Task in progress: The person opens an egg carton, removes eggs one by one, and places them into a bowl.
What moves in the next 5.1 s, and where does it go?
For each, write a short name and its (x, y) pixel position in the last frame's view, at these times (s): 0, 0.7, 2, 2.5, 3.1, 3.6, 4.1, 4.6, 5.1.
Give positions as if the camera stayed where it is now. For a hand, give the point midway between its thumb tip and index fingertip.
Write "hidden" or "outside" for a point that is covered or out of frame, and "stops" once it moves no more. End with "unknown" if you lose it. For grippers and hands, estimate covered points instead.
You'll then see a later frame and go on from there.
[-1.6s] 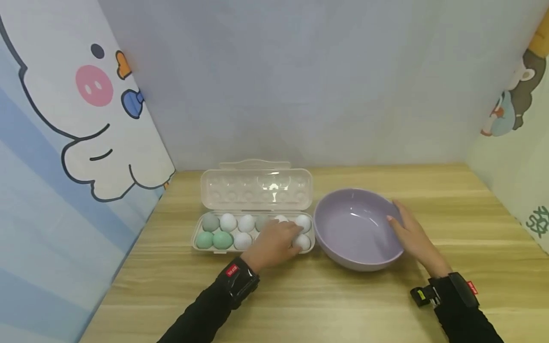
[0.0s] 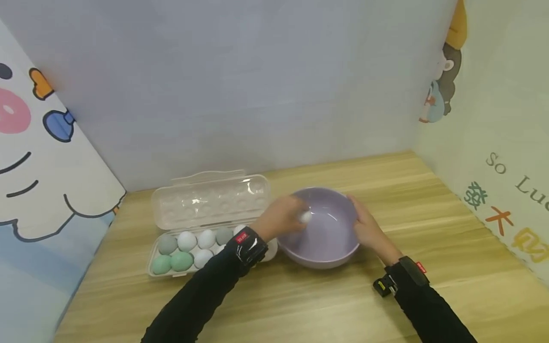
white egg: (305, 216) (310, 227) (304, 241) stops
white egg: (264, 228) (264, 228) (268, 234) (271, 207) (324, 215) (328, 225) (323, 221) stops
left hand: (301, 216) (307, 225) (263, 231) (270, 208) (316, 213) (324, 219) (315, 210) (240, 227) (242, 233)

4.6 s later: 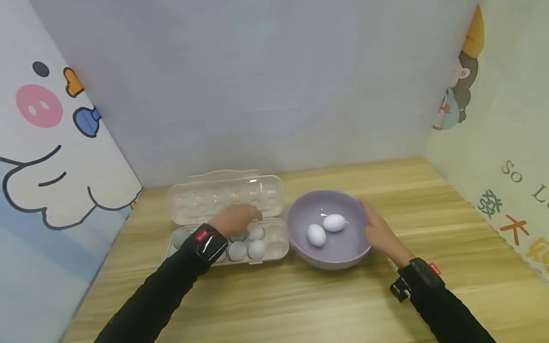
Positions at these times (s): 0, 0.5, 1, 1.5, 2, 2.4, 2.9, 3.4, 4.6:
white egg: (256, 232) (257, 233) (280, 215) (318, 218) (334, 238) (331, 243) (333, 234) stops
white egg: (256, 250) (256, 250) (256, 250) (256, 250) (256, 250) (256, 250) (256, 250) (258, 250) (290, 213)
left hand: (251, 222) (253, 229) (277, 210) (309, 214) (324, 232) (323, 238) (282, 217) (257, 245) (288, 212)

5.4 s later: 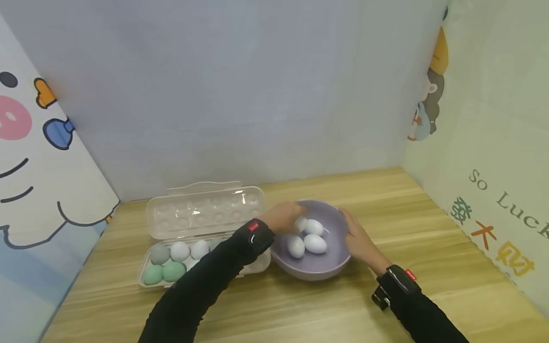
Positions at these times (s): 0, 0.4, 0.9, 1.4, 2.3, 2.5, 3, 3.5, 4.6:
grey-green egg: (216, 244) (216, 244) (216, 244) (216, 244) (219, 245) (218, 238) (235, 218) (245, 220) (265, 229)
left hand: (296, 221) (293, 226) (293, 226) (245, 218) (217, 242) (218, 233) (233, 216) (242, 219) (259, 224)

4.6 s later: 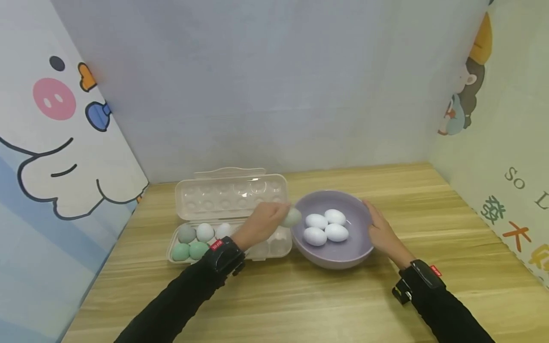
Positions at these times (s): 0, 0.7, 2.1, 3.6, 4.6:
grey-green egg: (290, 217) (313, 225) (332, 246) (328, 247) (328, 247)
left hand: (283, 212) (310, 220) (324, 241) (293, 210) (241, 244)

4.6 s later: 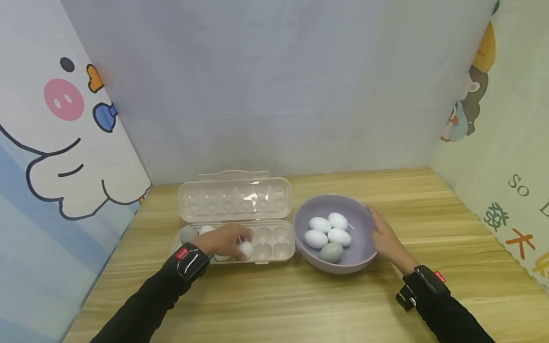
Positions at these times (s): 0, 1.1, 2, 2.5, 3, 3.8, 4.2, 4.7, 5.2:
white egg: (244, 250) (252, 229) (279, 222) (301, 226) (319, 234) (318, 245) stops
left hand: (244, 248) (257, 223) (273, 223) (295, 224) (308, 231) (309, 237) (312, 240) (313, 241) (271, 223)

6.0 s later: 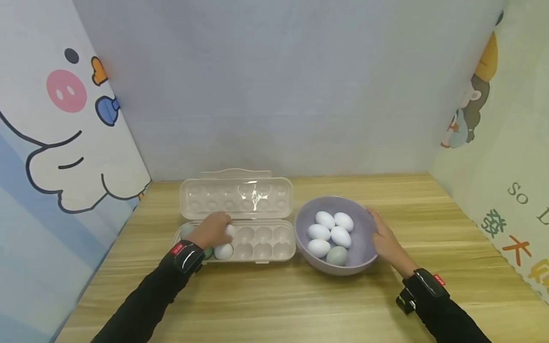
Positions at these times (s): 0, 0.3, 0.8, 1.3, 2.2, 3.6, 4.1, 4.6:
white egg: (229, 232) (229, 232) (238, 214) (259, 217) (288, 216) (348, 241) (355, 248) (354, 253)
left hand: (229, 230) (230, 229) (241, 214) (261, 215) (285, 216) (340, 238) (348, 245) (346, 248)

